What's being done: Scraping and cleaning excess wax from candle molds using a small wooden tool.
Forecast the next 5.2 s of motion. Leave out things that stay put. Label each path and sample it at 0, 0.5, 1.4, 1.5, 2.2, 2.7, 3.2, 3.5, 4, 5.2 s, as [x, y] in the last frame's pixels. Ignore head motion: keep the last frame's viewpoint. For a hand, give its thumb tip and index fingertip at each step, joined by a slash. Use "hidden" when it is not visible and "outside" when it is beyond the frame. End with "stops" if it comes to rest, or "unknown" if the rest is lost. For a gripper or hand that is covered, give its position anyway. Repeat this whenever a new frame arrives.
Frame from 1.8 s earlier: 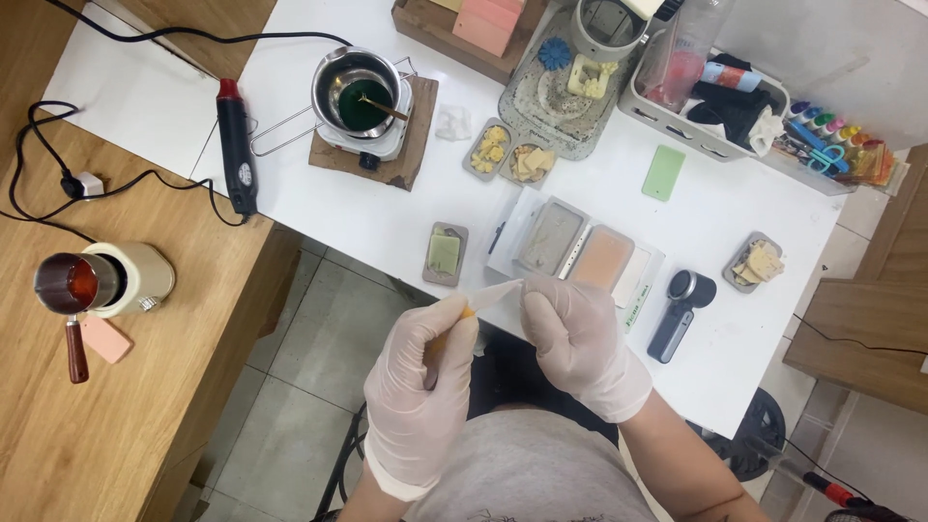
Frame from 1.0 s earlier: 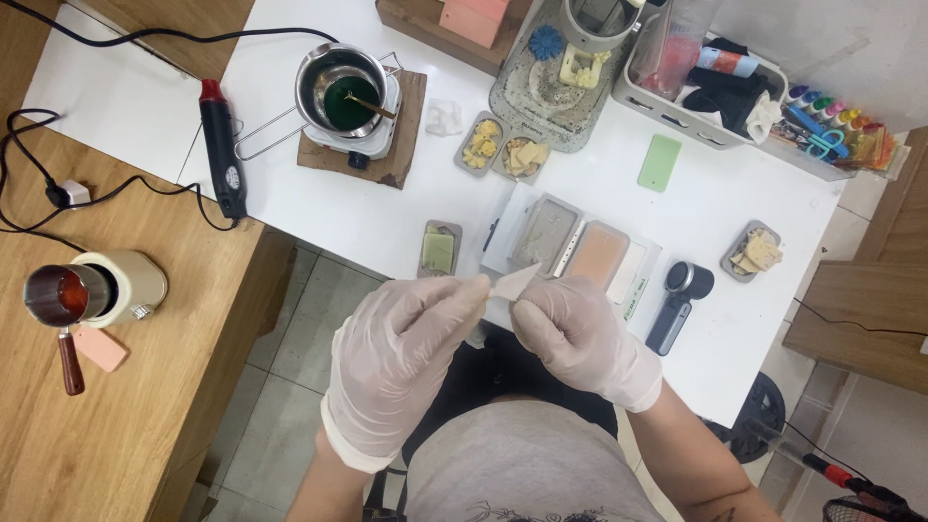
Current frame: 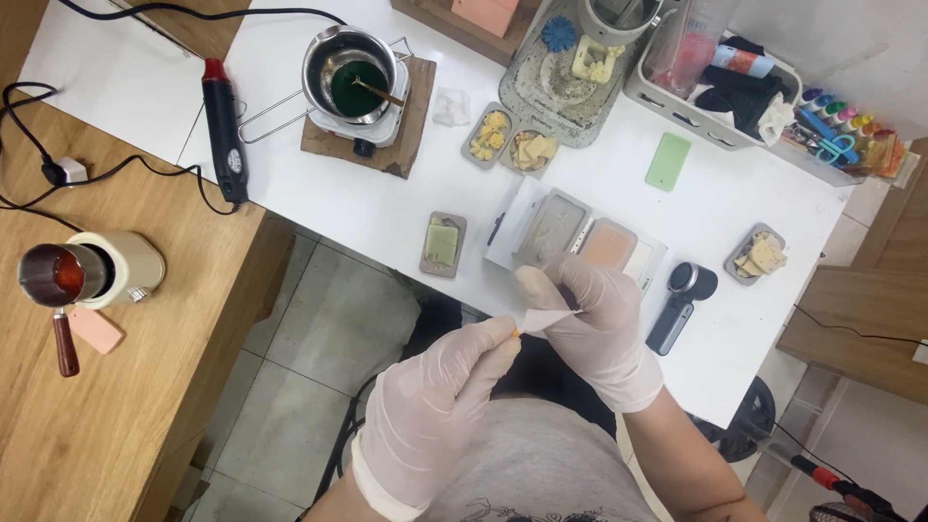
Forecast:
small wooden-handled palette knife: [515, 332] [519, 321] [495, 299] [516, 328] [499, 287] [514, 324] [482, 299] [482, 331] [464, 298] [440, 264]
left hand: [513, 351]/[501, 325] [513, 337]/[504, 310] [491, 322]/[492, 297] [504, 340]/[506, 316] [494, 312]/[492, 288] [502, 345]/[508, 313] [474, 320]/[480, 294] [472, 350]/[478, 322] [463, 322]/[464, 296] [424, 267]/[430, 262]
right hand: [521, 277]/[537, 290] [530, 270]/[541, 280] [540, 277]/[532, 286] [533, 297]/[542, 295] [531, 281]/[533, 316] [531, 285]/[550, 319] [514, 309]/[536, 343] [514, 303]/[552, 319] [510, 297]/[553, 323] [445, 280]/[453, 254]

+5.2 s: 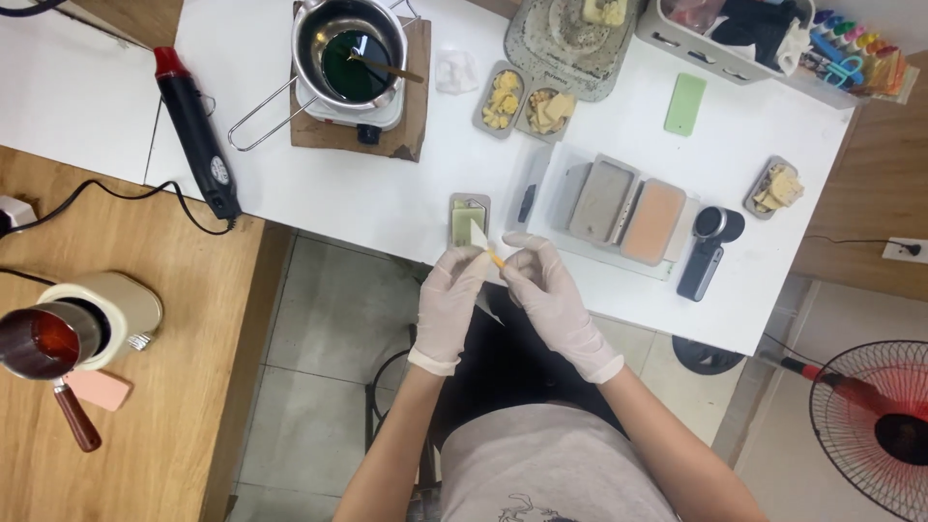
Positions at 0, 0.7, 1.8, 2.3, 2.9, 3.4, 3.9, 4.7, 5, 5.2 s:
small wooden-handled palette knife: [494, 258] [491, 270] [481, 260] [490, 269] [493, 269] [482, 221] [481, 223] [666, 217] [739, 167] [739, 173]
gray mold with green wax: [467, 220] [466, 219] [466, 220] [467, 222] [457, 214] [446, 205] [443, 197] [466, 196] stops
empty gray silicone mold: [602, 200] [602, 200] [602, 200] [602, 200] [602, 200] [602, 200] [602, 200] [602, 200] [595, 187] [593, 181]
left hand: [479, 264]/[480, 257] [447, 251]/[442, 246] [453, 255]/[447, 248] [453, 256]/[447, 247] [436, 242]/[431, 234] [424, 229]/[412, 210] [413, 215]/[401, 195] [541, 250]/[510, 198] [613, 240]/[569, 177] [617, 226]/[572, 171]
right hand: [506, 275]/[506, 245] [493, 281]/[495, 261] [485, 278]/[478, 253] [495, 285]/[490, 262] [501, 280]/[497, 265] [485, 234]/[488, 212] [480, 237]/[485, 215] [663, 239]/[668, 212] [739, 193]/[750, 163] [747, 196]/[748, 170]

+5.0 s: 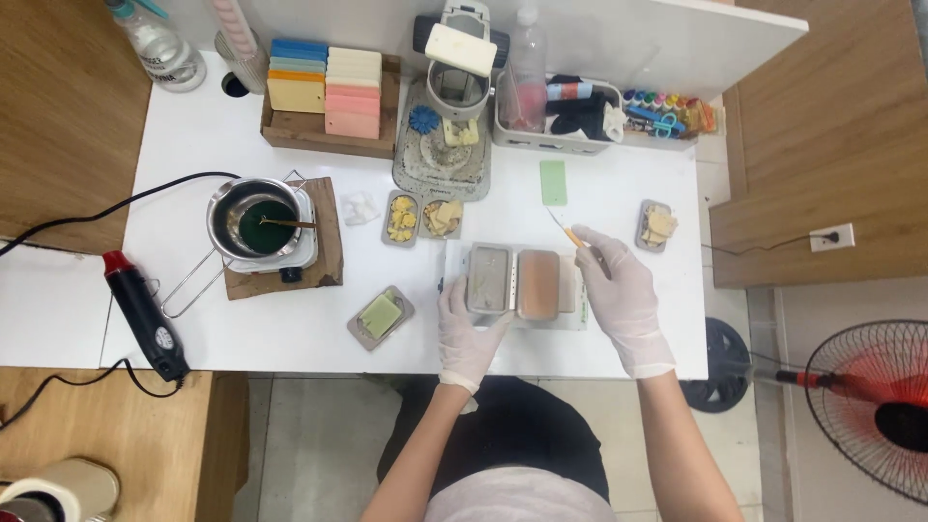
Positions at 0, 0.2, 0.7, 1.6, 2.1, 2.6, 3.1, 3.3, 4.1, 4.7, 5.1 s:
small wooden-handled palette knife: [571, 236] [583, 238] [572, 215] [381, 300] [359, 335] [350, 354] [354, 331] [357, 361] [340, 380] [350, 375] [352, 366]
empty gray silicone mold: [489, 278] [486, 274] [429, 289] [276, 348] [269, 348] [274, 348] [271, 369] [277, 356] [255, 367] [268, 370] [264, 375]
left hand: [514, 320]/[458, 277] [513, 307]/[457, 272] [448, 323]/[404, 288] [175, 420]/[222, 295] [181, 400]/[241, 287] [195, 420]/[269, 283] [180, 430]/[262, 297] [192, 413]/[278, 300] [159, 428]/[262, 313] [167, 430]/[274, 317] [165, 434]/[270, 319]
right hand: [580, 257]/[579, 231] [596, 256]/[591, 234] [577, 234]/[571, 213] [406, 309]/[387, 286] [406, 337]/[358, 327] [405, 352]/[349, 347] [410, 338]/[354, 328] [406, 359]/[346, 348] [395, 367]/[329, 363] stops

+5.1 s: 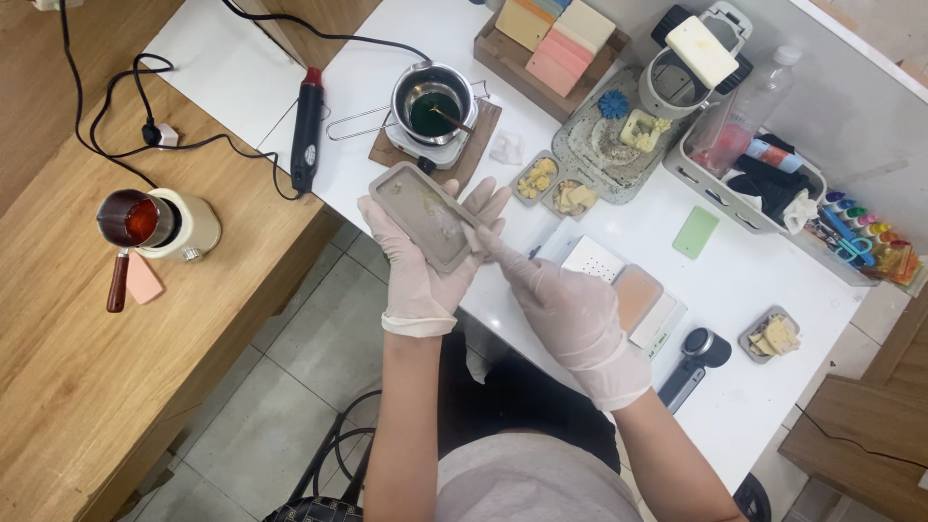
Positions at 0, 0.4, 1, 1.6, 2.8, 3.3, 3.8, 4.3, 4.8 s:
small wooden-handled palette knife: [487, 249] [464, 272] [468, 272] [510, 256] [500, 250] [483, 262] [472, 270] [474, 283] [488, 248]
empty gray silicone mold: [425, 216] [421, 215] [402, 230] [426, 245] [462, 276] [456, 274] [461, 270] [453, 267] [462, 259]
left hand: [353, 203]/[452, 184] [351, 219]/[438, 183] [344, 257]/[390, 190] [350, 247]/[410, 203] [439, 239]/[477, 203] [436, 237]/[472, 200] [436, 224]/[473, 194] [432, 219]/[479, 190] [427, 212]/[473, 179]
right hand: [516, 277]/[482, 236] [502, 295]/[468, 256] [490, 294]/[476, 256] [521, 275]/[511, 243] [523, 278]/[502, 241] [511, 289]/[485, 251] [505, 298]/[473, 258] [506, 306]/[473, 271] [507, 276]/[486, 241]

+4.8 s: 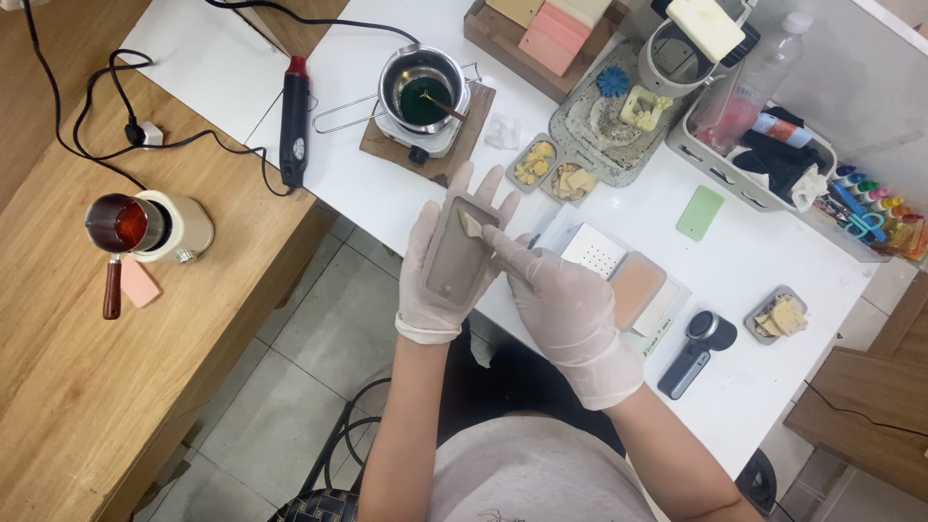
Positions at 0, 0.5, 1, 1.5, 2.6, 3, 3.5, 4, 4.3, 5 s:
small wooden-handled palette knife: [487, 239] [468, 249] [465, 263] [464, 264] [485, 250] [489, 238] [488, 236] [487, 247] [535, 236] [469, 266]
empty gray silicone mold: [461, 251] [474, 239] [466, 232] [461, 233] [464, 229] [490, 230] [493, 227] [493, 223] [403, 236] [420, 279]
left hand: [422, 204]/[469, 164] [424, 203]/[453, 152] [415, 201]/[434, 148] [402, 208]/[438, 146] [415, 193]/[436, 137] [438, 192]/[463, 136] [449, 184]/[466, 131] [447, 184]/[466, 135] [355, 199]/[429, 178] [411, 244]/[438, 255]
right hand: [509, 267]/[485, 232] [497, 272]/[474, 237] [490, 295]/[474, 255] [487, 290]/[475, 254] [502, 280]/[494, 244] [506, 267]/[494, 227] [504, 270]/[495, 225] [505, 275]/[499, 233] [545, 262]/[539, 230] [469, 278]/[471, 256]

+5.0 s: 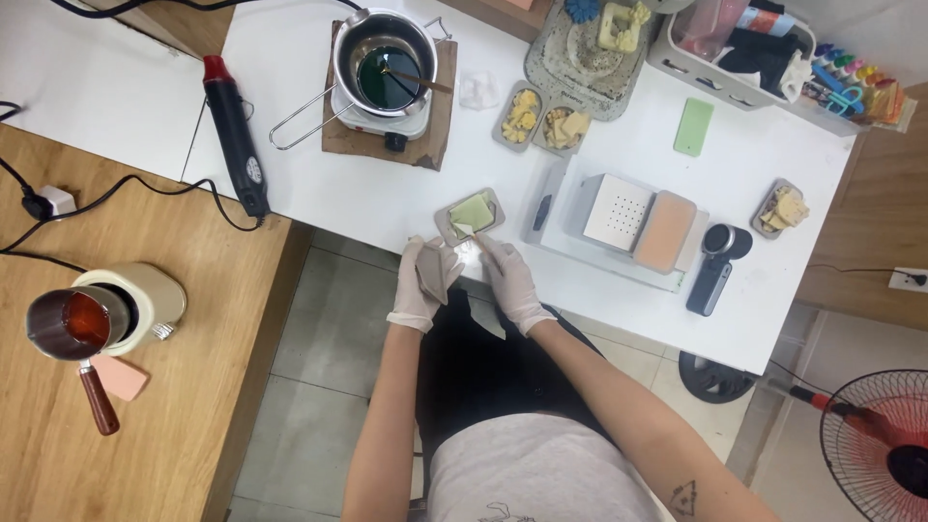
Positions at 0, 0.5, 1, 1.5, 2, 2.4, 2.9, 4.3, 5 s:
small wooden-handled palette knife: [480, 244] [483, 236] [503, 236] [506, 231] [502, 236] [506, 240] [526, 255] [559, 276] [553, 302]
empty gray silicone mold: [432, 271] [429, 272] [429, 280] [439, 261] [456, 260] [458, 256] [448, 265] [524, 267] [509, 263]
left hand: [414, 239]/[441, 239] [413, 237]/[444, 239] [412, 246]/[441, 246] [414, 231]/[445, 222] [439, 225]/[467, 224] [439, 220]/[470, 219] [423, 231]/[462, 221] [511, 227]/[542, 210] [484, 227]/[514, 197]
right hand: [484, 257]/[479, 233] [487, 254]/[483, 230] [507, 252]/[503, 230] [505, 245]/[506, 220] [501, 247]/[503, 224] [506, 254]/[508, 229] [538, 266]/[526, 249] [601, 281]/[562, 267] [587, 311]/[554, 293]

